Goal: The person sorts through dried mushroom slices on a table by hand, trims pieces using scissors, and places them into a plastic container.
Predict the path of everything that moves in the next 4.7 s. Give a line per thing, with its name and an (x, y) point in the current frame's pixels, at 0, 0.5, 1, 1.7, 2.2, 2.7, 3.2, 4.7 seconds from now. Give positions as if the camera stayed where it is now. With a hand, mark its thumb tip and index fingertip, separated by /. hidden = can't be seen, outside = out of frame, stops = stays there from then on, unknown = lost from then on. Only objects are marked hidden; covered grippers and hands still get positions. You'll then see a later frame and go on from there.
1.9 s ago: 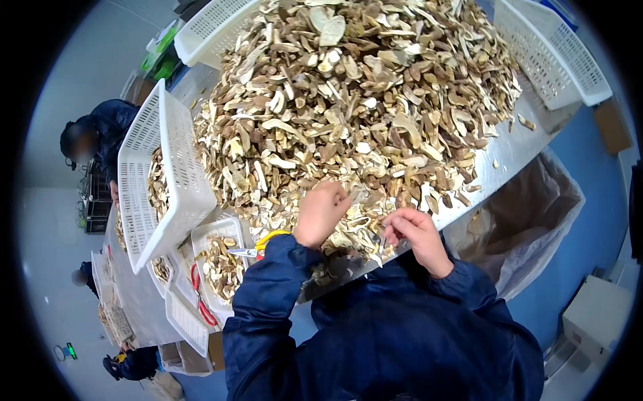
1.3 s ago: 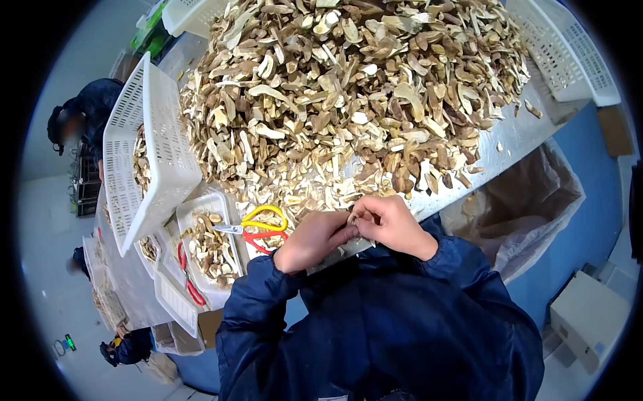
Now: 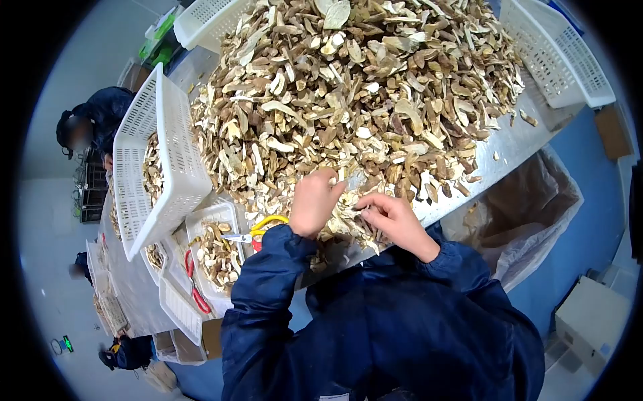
left hand: (342, 183)/(334, 179) (309, 183)/(313, 180) (334, 171)/(326, 166) (316, 175)/(320, 166) (329, 173)/(338, 178) (375, 185)/(363, 180) (348, 202)/(361, 212) (286, 232)/(291, 246)
right hand: (364, 213)/(360, 208) (372, 209)/(365, 209) (371, 217)/(363, 218) (372, 215)/(365, 215) (381, 215)/(374, 215) (409, 197)/(401, 196) (377, 210)/(370, 210) (313, 178)/(308, 174)

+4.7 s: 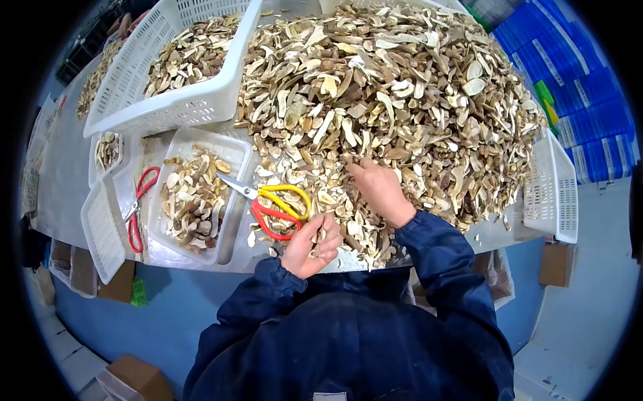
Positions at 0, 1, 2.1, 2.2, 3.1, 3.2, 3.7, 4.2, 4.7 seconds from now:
handful of dried mushroom pieces: (320, 237) (315, 233) (315, 238) (314, 237) (304, 244) (304, 245) (303, 242) (299, 236) (259, 239)
left hand: (322, 213)/(323, 229) (309, 209)/(328, 201) (306, 211)/(327, 203) (306, 212)/(326, 203) (299, 214)/(313, 211) (300, 214)/(313, 212) (297, 213)/(312, 209) (296, 205)/(309, 214) (266, 224)/(277, 234)
right hand: (358, 178)/(355, 171) (334, 195)/(332, 192) (332, 171)/(333, 162) (332, 174)/(334, 163) (312, 170)/(308, 151) (310, 169)/(312, 156) (316, 162)/(320, 167) (319, 193)/(321, 194) (289, 207)/(285, 193)

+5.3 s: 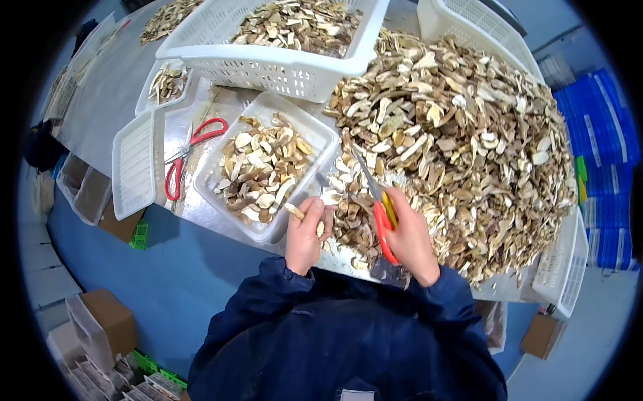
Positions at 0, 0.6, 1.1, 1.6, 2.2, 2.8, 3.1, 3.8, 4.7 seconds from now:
scissors with red and yellow handles: (380, 205) (397, 260) (398, 266) (418, 279) (418, 284) (418, 284) (418, 283) (410, 277) (397, 284)
handful of dried mushroom pieces: (305, 218) (359, 221) (311, 191) hidden hidden hidden hidden hidden hidden
small white mushroom slice: hidden hidden hidden hidden hidden hidden (372, 177) (418, 222) (405, 242)
left hand: (318, 200)/(333, 209) (382, 213)/(387, 226) (331, 180)/(330, 183) (318, 151)/(319, 126) (365, 155)/(370, 153) (380, 183)/(373, 185) (374, 184)/(375, 189) (417, 218)/(417, 221) (406, 242)/(408, 241)
right hand: (374, 218)/(386, 192) (380, 274)/(396, 243) (384, 282)/(389, 259) (410, 292)/(418, 271) (418, 299)/(425, 277) (420, 298)/(426, 275) (419, 296)/(425, 273) (409, 290)/(426, 265) (396, 292)/(410, 283)

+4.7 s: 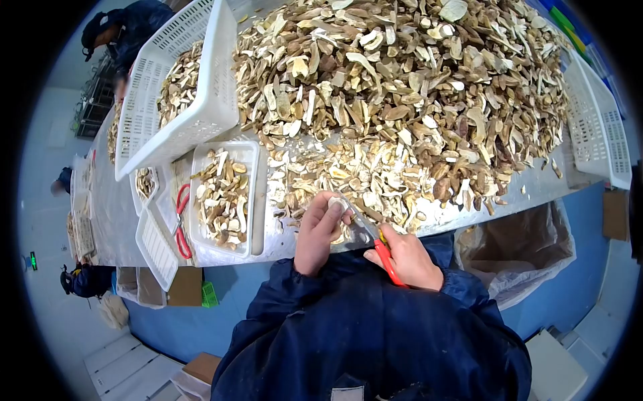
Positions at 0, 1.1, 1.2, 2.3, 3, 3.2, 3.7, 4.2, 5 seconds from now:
scissors with red and yellow handles: (378, 244) (394, 234) (391, 233) (387, 232) (383, 233) (384, 233) (390, 233) (390, 228) (397, 227)
left hand: (338, 203)/(343, 200) (285, 151)/(288, 152) (291, 156)/(294, 154) (269, 141)/(278, 145) (296, 149)/(292, 150) (306, 154)/(307, 146) (305, 135)/(296, 132) (308, 149)/(304, 138) (242, 175)/(251, 156)
right hand: (364, 256)/(384, 238) (379, 251)/(389, 225) (377, 252)/(387, 224) (379, 247)/(373, 232) (374, 253)/(377, 235) (373, 252)/(376, 232) (378, 251)/(381, 229) (379, 246)/(381, 225) (385, 244)/(385, 223)

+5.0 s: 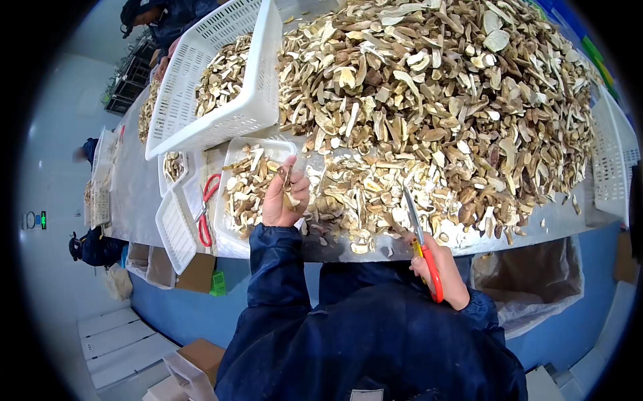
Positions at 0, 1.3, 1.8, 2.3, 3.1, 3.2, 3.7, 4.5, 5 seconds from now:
scissors with red and yellow handles: (422, 245) (423, 244) (417, 246) (410, 251) (419, 248) stops
broad pale mushroom slice: hidden (318, 135) (367, 167) (370, 193) (360, 186) (361, 188) (368, 213) hidden hidden
left hand: (279, 175)/(290, 157) (323, 151)/(316, 147) (364, 181)/(368, 169) (379, 206)/(376, 200) (352, 187)/(371, 172) (358, 195)/(371, 176) (367, 213)/(381, 211) (324, 144)/(329, 152) (325, 159)/(331, 155)
right hand: (409, 259)/(410, 240) (407, 261)/(414, 238) (400, 261)/(415, 234) (395, 266)/(409, 240) (405, 260)/(410, 243) (402, 261)/(409, 244) (404, 267)/(421, 228) (402, 269)/(418, 248) (406, 266)/(421, 248)

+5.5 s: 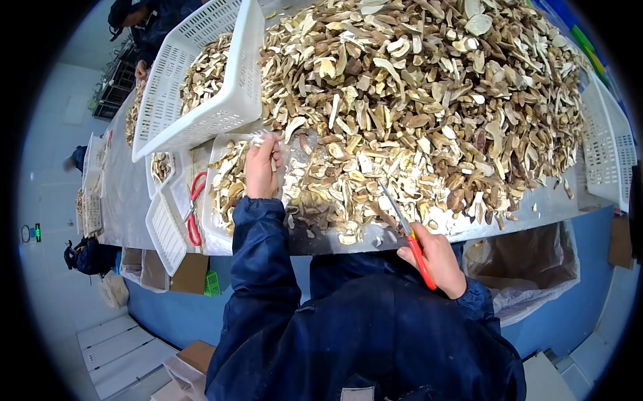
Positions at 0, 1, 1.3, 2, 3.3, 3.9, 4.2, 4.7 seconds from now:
scissors with red and yellow handles: (411, 237) (404, 235) (403, 235) (427, 206) (441, 224) stops
curved mushroom slice: hidden (336, 172) (343, 179) (353, 192) hidden hidden hidden hidden
left hand: (272, 136)/(284, 137) (340, 177)/(343, 168) (331, 171)/(343, 168) (344, 183)/(359, 181) (333, 136)/(310, 129) (322, 153)/(323, 144) (328, 158)/(327, 146) (322, 150)/(321, 149)
right hand: (396, 253)/(411, 233) (389, 253)/(402, 230) (389, 249)/(400, 223) (402, 208)/(424, 180) (416, 235)/(427, 207) stops

